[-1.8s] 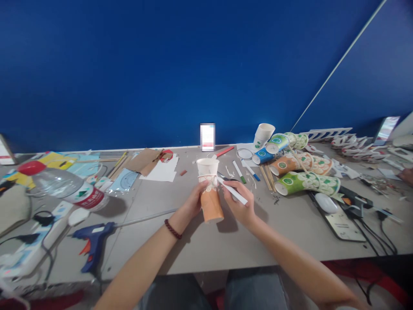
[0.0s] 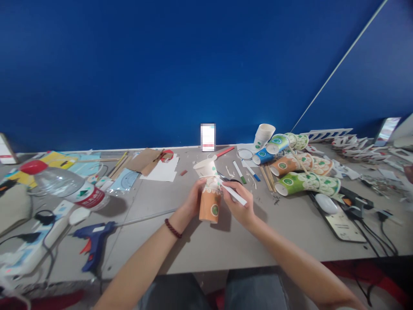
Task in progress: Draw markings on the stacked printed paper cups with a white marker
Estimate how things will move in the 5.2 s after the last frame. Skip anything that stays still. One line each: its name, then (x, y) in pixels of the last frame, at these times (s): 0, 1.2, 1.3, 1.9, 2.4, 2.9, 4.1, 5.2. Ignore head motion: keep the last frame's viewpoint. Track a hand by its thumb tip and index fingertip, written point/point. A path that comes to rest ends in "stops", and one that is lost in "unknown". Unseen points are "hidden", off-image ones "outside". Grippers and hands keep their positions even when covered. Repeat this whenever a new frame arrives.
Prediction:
white marker: (233, 193) (232, 192) (232, 192) (233, 194) (232, 195) (233, 193) (235, 191) (240, 189)
left hand: (208, 179)/(214, 181) (207, 179)/(215, 181) (207, 179)/(213, 181) (211, 179)/(216, 181) (212, 180)/(215, 180) (216, 183)/(213, 179) (212, 181)/(217, 177) (211, 183)/(220, 183)

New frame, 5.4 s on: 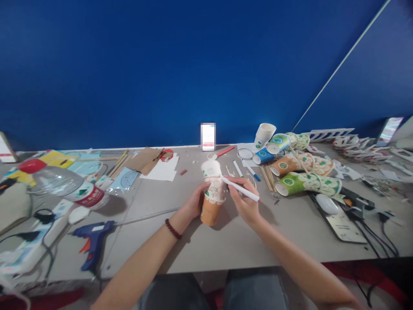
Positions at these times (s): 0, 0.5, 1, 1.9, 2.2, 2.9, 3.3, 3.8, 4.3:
stack of orange and white printed paper cups: (212, 193) (212, 192) (212, 192) (212, 193) (210, 191) (207, 191) (208, 191) (207, 186) (208, 183)
white marker: (241, 189) (241, 189) (241, 189) (243, 189) (249, 189) (237, 186) (237, 185) (239, 181) (235, 180)
left hand: (212, 182)/(220, 182) (212, 182)/(218, 180) (212, 182)/(218, 182) (212, 182)/(218, 183) (209, 180)/(218, 182) (200, 180)/(214, 179) (201, 181)/(213, 183) (207, 181)/(211, 174) (214, 184)/(210, 170)
right hand: (230, 186)/(228, 182) (230, 186)/(228, 185) (230, 186)/(228, 185) (231, 185)/(229, 185) (239, 183)/(236, 180) (222, 188)/(227, 177) (219, 188)/(225, 179) (225, 183)/(229, 175) (227, 190)/(226, 178)

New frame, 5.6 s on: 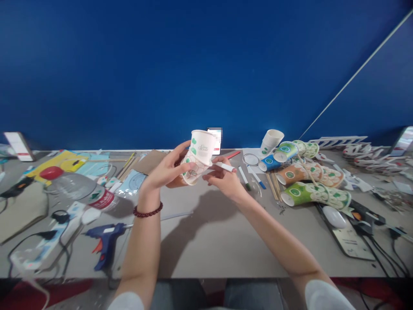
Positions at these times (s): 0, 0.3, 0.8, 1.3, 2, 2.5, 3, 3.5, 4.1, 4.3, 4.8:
stack of orange and white printed paper cups: (196, 161) (196, 161) (192, 160) (210, 167) (212, 178) stops
white marker: (223, 166) (229, 166) (264, 149) (242, 157) (235, 163) stops
left hand: (194, 165)/(195, 142) (194, 165)/(194, 143) (193, 156)/(191, 143) (205, 158)/(216, 161) (211, 170)/(218, 174) stops
right hand: (204, 177)/(213, 164) (210, 169)/(218, 166) (244, 149)/(251, 145) (234, 159)/(236, 156) (225, 161)/(222, 160) (223, 165)/(223, 166) stops

